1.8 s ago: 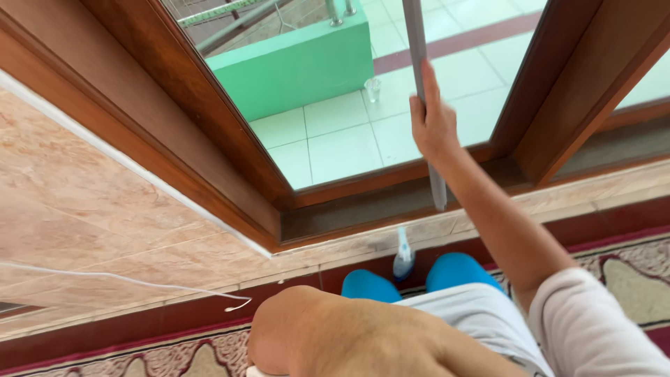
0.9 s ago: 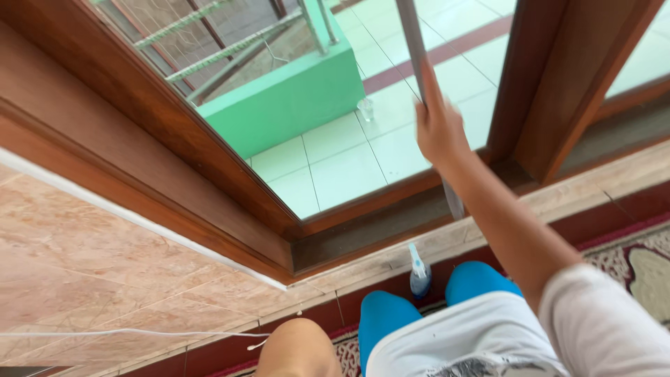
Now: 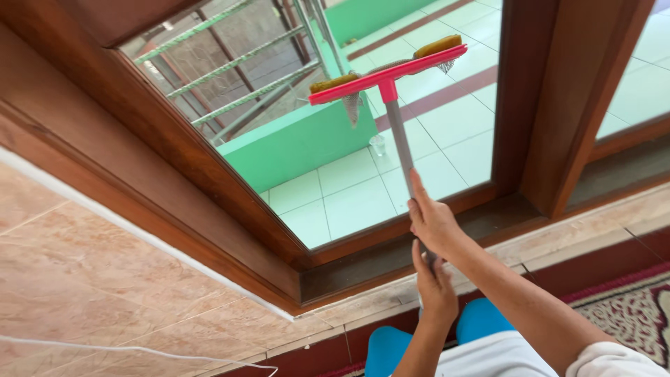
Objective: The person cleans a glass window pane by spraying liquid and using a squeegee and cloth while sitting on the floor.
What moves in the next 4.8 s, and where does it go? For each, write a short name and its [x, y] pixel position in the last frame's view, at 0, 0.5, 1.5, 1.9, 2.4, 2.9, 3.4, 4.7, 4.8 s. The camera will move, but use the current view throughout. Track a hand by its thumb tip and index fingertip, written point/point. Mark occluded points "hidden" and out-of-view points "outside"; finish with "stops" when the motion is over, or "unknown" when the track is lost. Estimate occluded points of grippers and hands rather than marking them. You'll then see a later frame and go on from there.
pink squeegee with grey handle: [400, 138] [359, 185] [330, 215] [275, 193] [261, 191] [339, 249] [291, 171] [360, 184] [340, 152]
left hand: [440, 254]/[422, 235] [394, 281]/[373, 263] [367, 294]/[350, 280] [326, 266]/[308, 253] [319, 260]/[302, 247] [382, 317]/[362, 303] [346, 247]/[327, 234] [391, 266]/[373, 249] [377, 235]/[358, 221]
right hand: [409, 200]/[416, 165] [400, 270]/[399, 243] [459, 345]/[449, 324] [459, 343]/[451, 326] [460, 347]/[451, 331] [462, 346]/[453, 333] [464, 346]/[456, 332] [465, 346]/[458, 335] [468, 348]/[460, 336]

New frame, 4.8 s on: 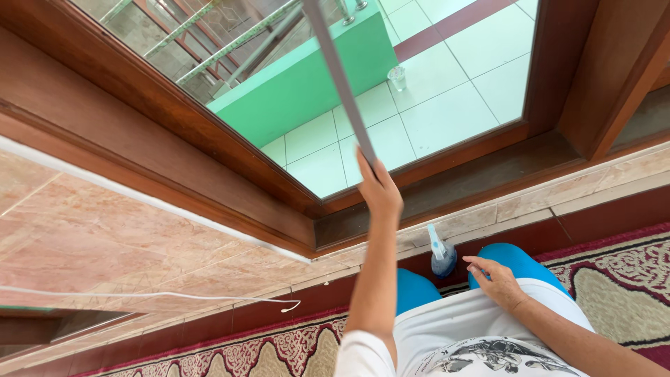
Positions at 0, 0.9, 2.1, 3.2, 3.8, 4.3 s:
pink squeegee with grey handle: [335, 68] [352, 68] [450, 83] [412, 40] [400, 120] [347, 35]
left hand: [377, 162]/[359, 148] [429, 163]/[395, 141] [490, 190]/[469, 156] [457, 156]/[432, 123] [440, 208]/[420, 180] [394, 148]/[370, 116]
right hand: [471, 268]/[465, 257] [430, 199]/[439, 164] [476, 218]/[493, 184] [451, 197]/[462, 152] [439, 237]/[444, 204] [400, 183]/[406, 144]

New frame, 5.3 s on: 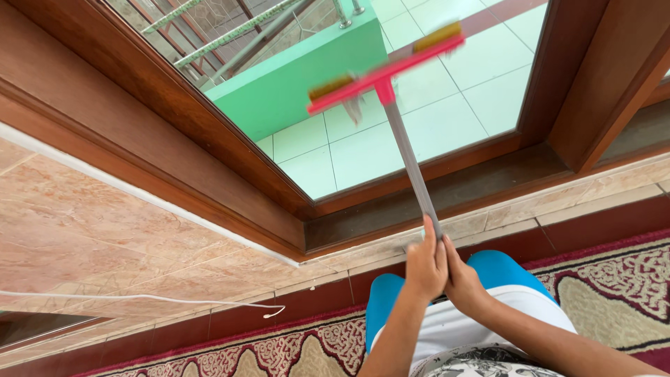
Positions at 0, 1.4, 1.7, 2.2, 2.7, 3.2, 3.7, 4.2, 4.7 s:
pink squeegee with grey handle: [406, 150] [402, 133] [405, 167] [436, 173] [365, 122] [504, 173] [482, 189] [428, 140] [426, 150]
blue spray bottle: [438, 265] [438, 265] [438, 265] [424, 252] [422, 267] [410, 222] [406, 209] [425, 288] [433, 289]
left hand: [444, 242]/[426, 214] [432, 220]/[414, 195] [438, 257]/[426, 231] [438, 266]/[410, 245] [427, 269]/[415, 257] [412, 202]/[401, 193] [395, 180]/[387, 175] [422, 280]/[411, 268] [442, 297]/[436, 284]
right hand: [441, 269]/[447, 233] [429, 250]/[440, 215] [438, 273]/[447, 246] [468, 234]/[463, 210] [414, 184]/[411, 160] [516, 237]/[526, 217] [508, 247]/[514, 228] [459, 202]/[461, 182] [457, 211]/[456, 189]

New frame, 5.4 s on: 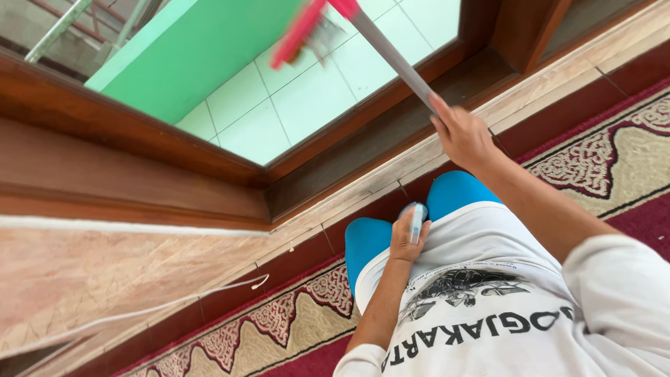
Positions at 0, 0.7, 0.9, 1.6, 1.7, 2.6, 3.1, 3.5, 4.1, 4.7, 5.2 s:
pink squeegee with grey handle: [390, 54] [418, 30] outside outside outside outside [435, 113] [361, 114] [290, 122] [285, 42] outside
left hand: [431, 223]/[420, 208] [425, 219]/[413, 204] [422, 217]/[410, 204] [422, 220]/[411, 207] [422, 219]/[410, 205] [421, 217]/[408, 202] [426, 213]/[411, 199] stops
right hand: [435, 121]/[434, 93] [446, 108]/[455, 77] [441, 86]/[451, 54] [439, 69]/[449, 34] [433, 48]/[446, 12] [428, 47]/[440, 11] [479, 153]/[479, 130] [405, 138]/[392, 124] [327, 176]/[324, 158] [335, 112]/[331, 82] [338, 49]/[339, 19]

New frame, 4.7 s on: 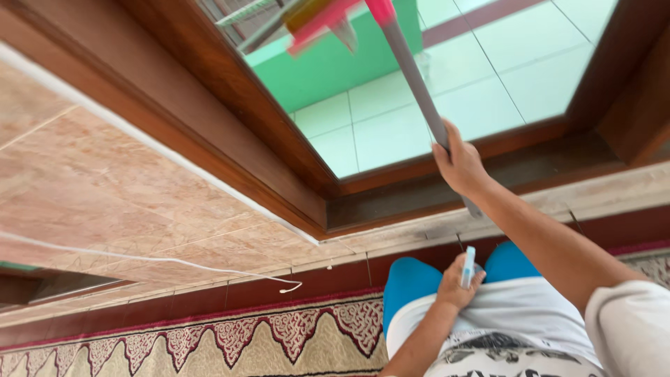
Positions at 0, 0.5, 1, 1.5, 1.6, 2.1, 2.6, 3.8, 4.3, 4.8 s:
pink squeegee with grey handle: [412, 75] [447, 4] [509, 126] outside [451, 31] [550, 205] [536, 186] [479, 63] [453, 109] [470, 128]
blue spray bottle: [470, 269] [472, 271] [470, 269] [465, 266] [462, 269] [430, 209] [431, 180] [455, 258] [471, 284] [471, 283]
left hand: [485, 276]/[473, 256] [487, 276]/[474, 257] [484, 275]/[472, 256] [478, 268]/[466, 252] [473, 266]/[466, 254] [430, 179]/[424, 173] [424, 150]/[414, 142] [450, 244]/[446, 233] [483, 287]/[476, 275] [484, 287]/[475, 268]
right hand: [435, 147]/[441, 120] [461, 93]/[471, 68] [521, 183]/[527, 171] [477, 78]/[489, 35] [477, 108]/[487, 72] [568, 272]/[578, 248] [558, 241]/[569, 225] [484, 145]/[503, 109] [458, 182]/[473, 153] [473, 196]/[488, 167]

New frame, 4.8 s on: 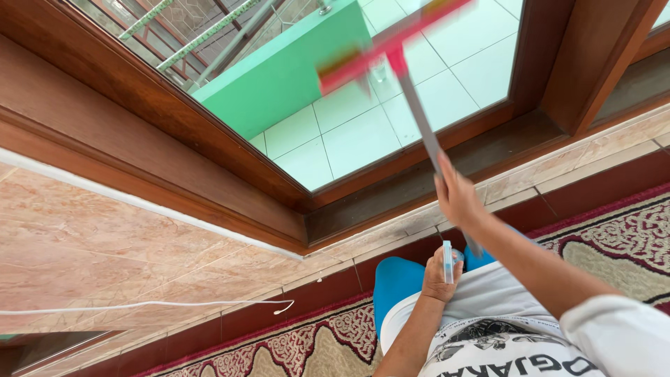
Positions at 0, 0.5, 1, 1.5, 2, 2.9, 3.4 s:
pink squeegee with grey handle: [420, 117] [396, 19] [410, 78] [421, 64] [446, 143] [365, 65] [364, 75]
blue spray bottle: [450, 261] [448, 258] [447, 258] [446, 252] [443, 243] stops
left hand: [462, 262]/[451, 246] [460, 258]/[449, 244] [460, 258]/[448, 243] [459, 252]/[447, 240] [454, 242]/[442, 228] stops
right hand: [434, 179]/[442, 151] [405, 84]/[414, 42] [420, 146]/[429, 114] [431, 139]/[440, 110] [409, 77]/[413, 58] [368, 95]/[372, 63] [388, 139]/[390, 110]

